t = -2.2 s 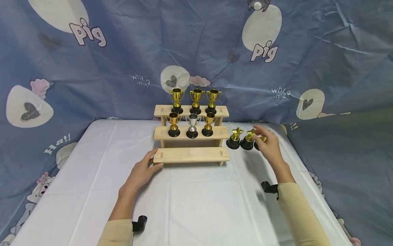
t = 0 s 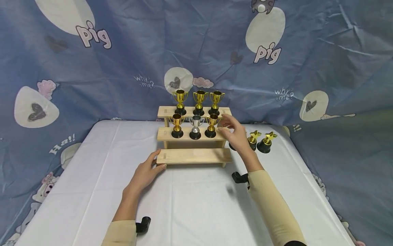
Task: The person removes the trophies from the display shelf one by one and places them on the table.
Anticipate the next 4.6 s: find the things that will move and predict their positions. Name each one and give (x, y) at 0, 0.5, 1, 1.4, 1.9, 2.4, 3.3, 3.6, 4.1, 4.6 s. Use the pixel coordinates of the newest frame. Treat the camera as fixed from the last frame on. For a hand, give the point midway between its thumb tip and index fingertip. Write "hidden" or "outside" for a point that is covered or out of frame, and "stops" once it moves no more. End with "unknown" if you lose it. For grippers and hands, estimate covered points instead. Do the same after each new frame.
small bronze cup trophy: (212, 126) (212, 126) (212, 126) (212, 127) (220, 128) (229, 131) (244, 134) (246, 137) (245, 145) (243, 149)
right hand: (216, 121) (211, 119) (209, 118) (211, 118) (219, 120) (229, 123) (243, 128) (246, 131) (244, 139) (241, 143)

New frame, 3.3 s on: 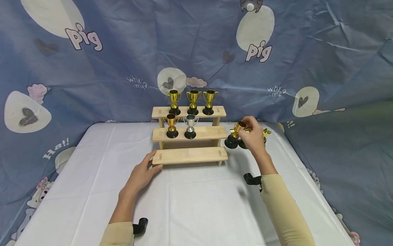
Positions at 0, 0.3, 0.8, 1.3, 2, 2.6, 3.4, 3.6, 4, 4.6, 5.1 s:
small bronze cup trophy: (237, 132) (239, 135) (239, 143) (236, 147) (236, 148) stops
right hand: (237, 126) (240, 128) (238, 137) (236, 141) (235, 143) (236, 140) (235, 131) (232, 130) (223, 128) (208, 124) (199, 118)

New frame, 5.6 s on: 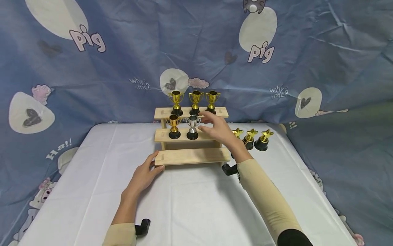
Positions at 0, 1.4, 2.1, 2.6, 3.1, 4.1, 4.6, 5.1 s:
small silver cup trophy: (193, 128) (194, 129) (201, 132) (208, 133) (212, 135) (227, 139) (238, 139) (246, 139)
right hand: (194, 120) (190, 121) (199, 122) (205, 124) (211, 125) (227, 129) (237, 129) (246, 130)

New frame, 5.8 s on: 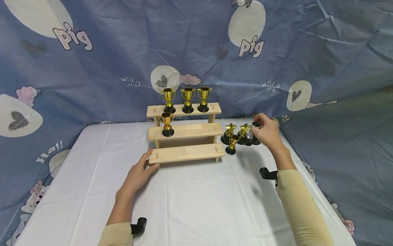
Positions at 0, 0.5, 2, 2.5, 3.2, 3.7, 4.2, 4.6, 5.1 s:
small silver cup trophy: (251, 135) (249, 139) (244, 144) stops
right hand: (250, 125) (248, 131) (243, 136) (243, 132) (229, 127) (217, 126) (205, 127) (193, 125) (179, 122)

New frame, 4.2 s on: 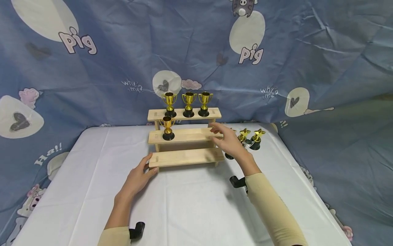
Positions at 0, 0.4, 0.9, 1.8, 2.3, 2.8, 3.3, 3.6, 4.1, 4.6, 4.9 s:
small gold cup trophy: (168, 128) (168, 128) (168, 128) (168, 128) (168, 128) (171, 129) (176, 130) (178, 131) (185, 132) (193, 134) (197, 133)
right hand: (205, 131) (194, 128) (180, 125) (166, 120) (161, 120) (167, 120) (171, 122) (173, 122) (181, 123) (188, 124) (192, 124)

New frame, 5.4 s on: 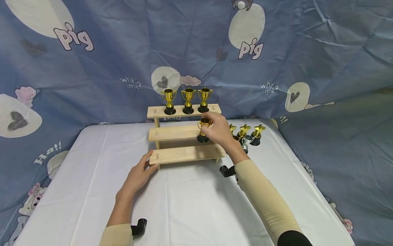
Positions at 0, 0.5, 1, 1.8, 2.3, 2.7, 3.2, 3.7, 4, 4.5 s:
small gold cup trophy: (203, 131) (211, 130) (223, 128) (241, 129) (251, 129) (257, 129) (265, 131) (263, 135) (261, 138) (258, 144)
right hand: (198, 122) (206, 122) (220, 119) (238, 120) (250, 120) (257, 121) (265, 123) (262, 128) (261, 132) (258, 137)

